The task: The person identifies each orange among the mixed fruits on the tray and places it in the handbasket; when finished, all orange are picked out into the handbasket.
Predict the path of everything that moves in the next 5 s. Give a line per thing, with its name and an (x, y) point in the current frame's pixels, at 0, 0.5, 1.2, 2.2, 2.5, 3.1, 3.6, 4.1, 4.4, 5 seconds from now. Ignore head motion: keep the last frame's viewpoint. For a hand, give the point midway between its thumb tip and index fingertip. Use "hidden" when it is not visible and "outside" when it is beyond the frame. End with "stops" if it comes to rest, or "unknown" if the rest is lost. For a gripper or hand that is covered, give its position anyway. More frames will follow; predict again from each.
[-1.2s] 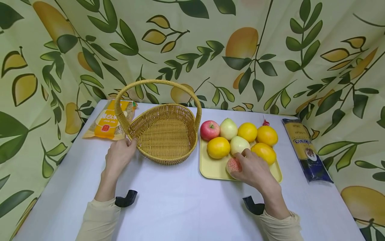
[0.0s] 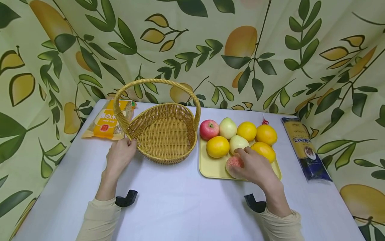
orange: (263, 153) (261, 152) (260, 151) (218, 128) (184, 132) (173, 146) (173, 147) (171, 144) stops
right hand: (237, 161) (262, 144) (262, 150) (220, 126) (184, 131) (172, 144) (172, 145) (179, 140) (203, 130) (269, 124)

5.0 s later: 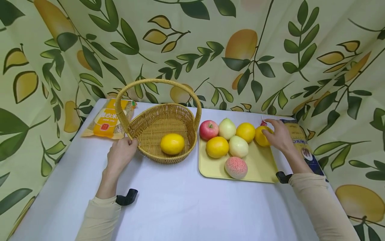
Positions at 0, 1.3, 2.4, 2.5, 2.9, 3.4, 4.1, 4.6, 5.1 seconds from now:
orange: (263, 136) (264, 124) (178, 121) (176, 119) (176, 119) (180, 124) stops
right hand: (268, 125) (267, 121) (177, 124) (175, 123) (173, 119) (177, 125) (180, 129) (225, 110) (250, 118)

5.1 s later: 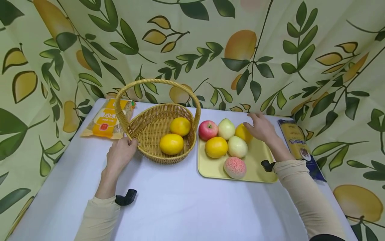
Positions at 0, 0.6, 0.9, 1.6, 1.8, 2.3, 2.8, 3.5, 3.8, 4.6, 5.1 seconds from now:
orange: (244, 133) (243, 132) (244, 132) (246, 114) (238, 110) (190, 112) (156, 128) (148, 138) stops
right hand: (249, 119) (245, 124) (245, 125) (249, 109) (241, 106) (190, 111) (153, 128) (145, 140) (147, 142) (177, 134) (217, 144)

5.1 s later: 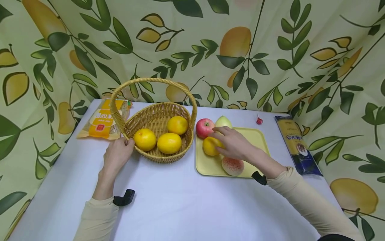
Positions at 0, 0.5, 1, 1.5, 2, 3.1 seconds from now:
orange: (213, 146) (213, 147) (213, 148) (201, 137) (168, 118) (153, 118)
right hand: (214, 142) (212, 150) (213, 150) (201, 139) (169, 118) (149, 119)

